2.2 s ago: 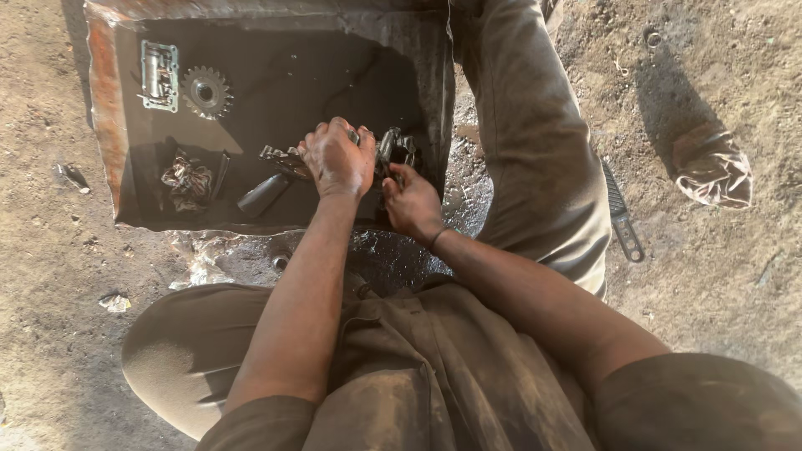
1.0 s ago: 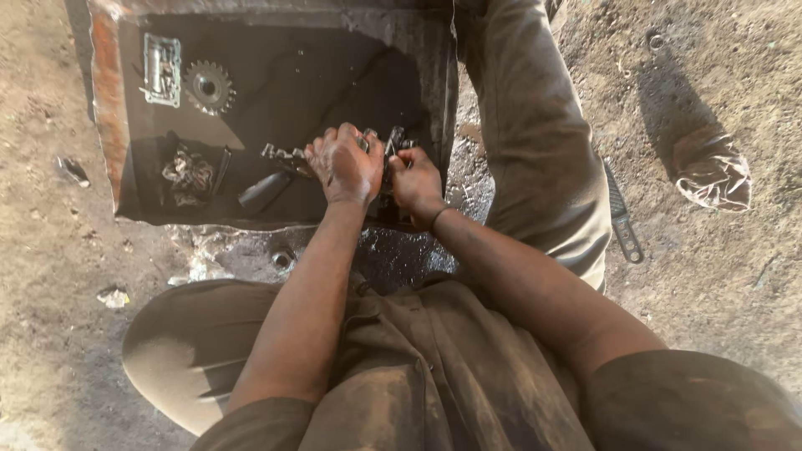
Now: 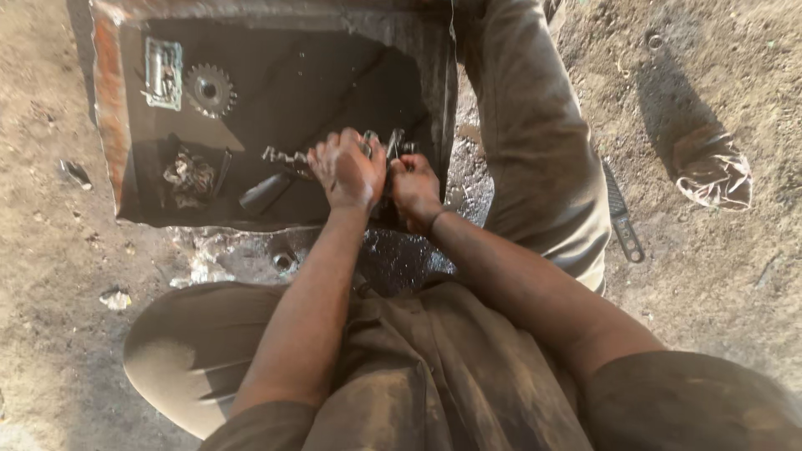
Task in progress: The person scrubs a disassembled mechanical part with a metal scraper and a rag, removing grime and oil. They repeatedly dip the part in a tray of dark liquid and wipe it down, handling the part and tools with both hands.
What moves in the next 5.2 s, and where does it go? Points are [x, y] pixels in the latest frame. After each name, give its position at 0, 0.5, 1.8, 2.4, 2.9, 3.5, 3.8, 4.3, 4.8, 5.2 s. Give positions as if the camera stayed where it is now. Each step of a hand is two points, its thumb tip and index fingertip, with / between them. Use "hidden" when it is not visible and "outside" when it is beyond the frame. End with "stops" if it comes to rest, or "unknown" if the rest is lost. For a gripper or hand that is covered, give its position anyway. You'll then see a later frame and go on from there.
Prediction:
flat metal scraper blade: hidden hidden [417, 163] [413, 188] [416, 182] hidden hidden hidden hidden hidden
right hand: [393, 162]/[397, 161] [438, 148]/[434, 141] [417, 175]/[421, 163] [420, 184]/[417, 180] [418, 195]/[422, 172] [431, 157]/[438, 154] [421, 177]/[449, 171] [407, 159]/[431, 158] [411, 161]/[436, 164] [413, 162]/[439, 169]

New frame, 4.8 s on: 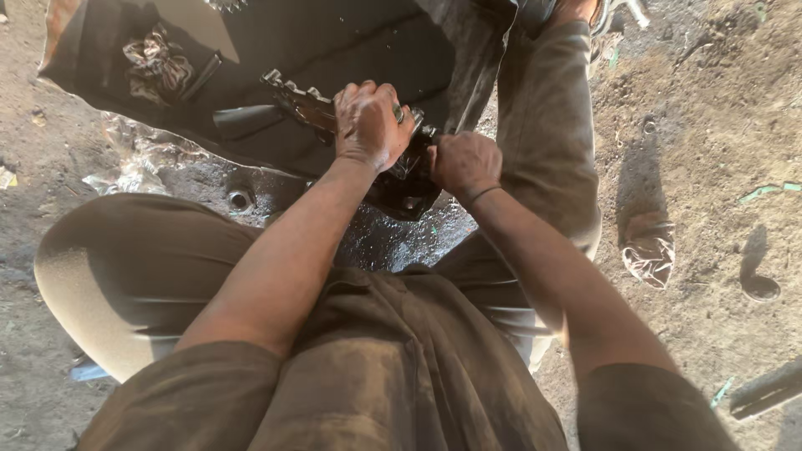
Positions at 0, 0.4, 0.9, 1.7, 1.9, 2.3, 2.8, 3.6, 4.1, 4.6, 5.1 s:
flat metal scraper blade: hidden hidden hidden [438, 157] [433, 160] [421, 157] [427, 153] [426, 166] [428, 145] [418, 157] [415, 161]
right hand: [425, 152]/[446, 165] [426, 155]/[445, 171] [423, 157]/[441, 165] [435, 156]/[454, 167] [435, 159]/[454, 166] [425, 157]/[444, 165] [430, 154]/[447, 160] [436, 162]/[449, 177] [430, 147]/[446, 158] [422, 158]/[438, 163] [417, 168]/[414, 148]

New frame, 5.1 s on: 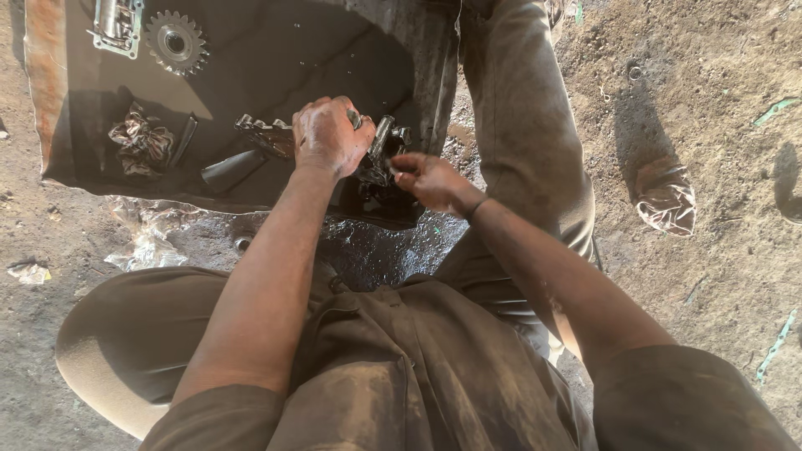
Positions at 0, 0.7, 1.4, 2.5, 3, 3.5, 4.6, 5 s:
flat metal scraper blade: [391, 170] [389, 174] [389, 170] [388, 160] [390, 162] [390, 178] [391, 178] [407, 175]
left hand: [368, 121]/[352, 125] [368, 121]/[353, 123] [370, 121]/[355, 119] [368, 119]/[355, 118] [369, 117]/[355, 116] [369, 121]/[356, 119] [369, 125]/[356, 121] [379, 149]/[359, 134]
right hand: [393, 177]/[389, 158] [394, 176]/[389, 160] [399, 180]/[392, 165] [395, 170]/[390, 159] [394, 169]/[393, 156] [392, 173]/[386, 161] [396, 178]/[393, 165] [404, 177]/[400, 184]

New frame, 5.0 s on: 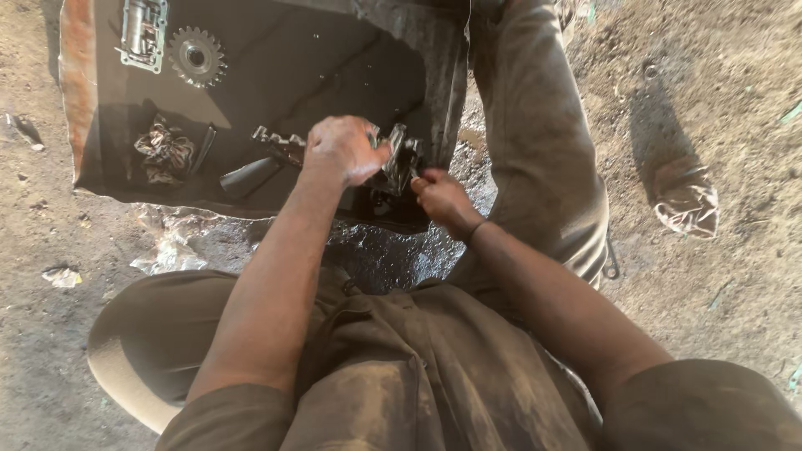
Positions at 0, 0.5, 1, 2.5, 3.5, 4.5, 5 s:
greasy metal gearbox housing assembly: [372, 149] [378, 144] [339, 105] [256, 149] [289, 141] [299, 154] [292, 152]
flat metal scraper blade: [415, 177] hidden hidden [395, 149] [233, 92] [267, 129] [282, 109]
black oil-soaked rag: [393, 205] [393, 205] [393, 205] [389, 185] [166, 131] [226, 162] [233, 139]
left hand: [386, 151]/[367, 137] [365, 129]/[362, 124] [296, 135]/[298, 129] [211, 86]/[206, 88] [235, 73]/[221, 82] [238, 86]/[227, 89] [224, 88]/[215, 94]
right hand: [411, 179]/[409, 186] [411, 150]/[417, 161] [356, 120]/[378, 88] [400, 169]/[411, 148] [258, 126]/[259, 101] [277, 166]/[276, 134] [280, 147]/[282, 110]

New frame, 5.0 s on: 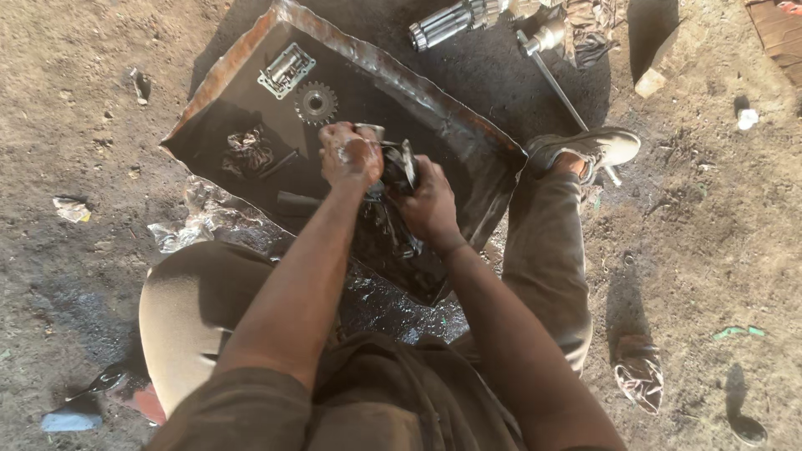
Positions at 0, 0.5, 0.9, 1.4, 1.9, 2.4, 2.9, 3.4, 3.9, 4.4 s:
flat metal scraper blade: [409, 165] [442, 143] [431, 187] [425, 195] [457, 162] [446, 165] [436, 162] [441, 161] [444, 162] [448, 159]
black oil-soaked rag: [393, 170] [422, 153] [417, 199] [409, 210] [432, 178] [426, 182] [419, 177] [423, 177] [429, 177] [431, 171]
left hand: [365, 129]/[349, 127] [353, 127]/[342, 131] [356, 131]/[342, 129] [405, 148]/[379, 129] [397, 176]/[376, 165] [393, 177]/[395, 134] [389, 161]/[385, 142] [390, 164]/[389, 140] [381, 164]/[386, 148] [389, 177]/[397, 147]
right hand: [389, 189]/[408, 166] [418, 161]/[428, 151] [421, 214]/[430, 201] [402, 213]/[426, 207] [439, 178]/[444, 170] [426, 175]/[440, 170] [417, 170]/[440, 168] [422, 171]/[447, 173] stops

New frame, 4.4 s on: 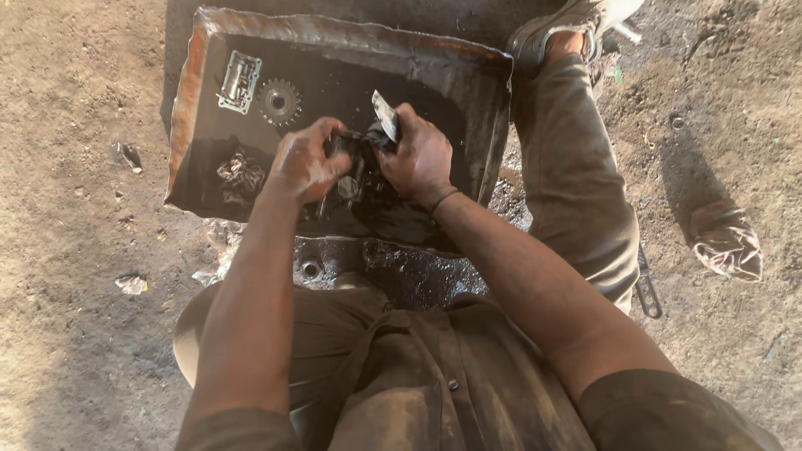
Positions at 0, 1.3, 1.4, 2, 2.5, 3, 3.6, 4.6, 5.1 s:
greasy metal gearbox housing assembly: [351, 173] [349, 175] [345, 174] [348, 160] [347, 161] [354, 164] [353, 160] [359, 164] [357, 156]
flat metal scraper blade: [386, 118] [371, 106] [371, 103] [367, 145] [384, 143] [378, 137] [418, 189] [374, 190] [369, 190]
black oil-soaked rag: [375, 139] [363, 133] [361, 130] [354, 159] [366, 153] [365, 152] [429, 209] [448, 212] [448, 212]
left hand: [347, 162]/[341, 129] [356, 171]/[339, 139] [361, 159]/[356, 134] [335, 129]/[319, 136] [335, 122]/[328, 130] [344, 123]/[339, 131] [334, 124]/[328, 135] [347, 128]/[338, 135] [336, 120]/[329, 134]
right hand: [372, 140]/[396, 126] [366, 134]/[385, 116] [361, 135]/[385, 118] [353, 164]/[364, 151] [366, 168]/[373, 158] [369, 162]/[379, 154] [419, 205]/[423, 195] [386, 198]/[393, 195] [377, 197]/[388, 199]

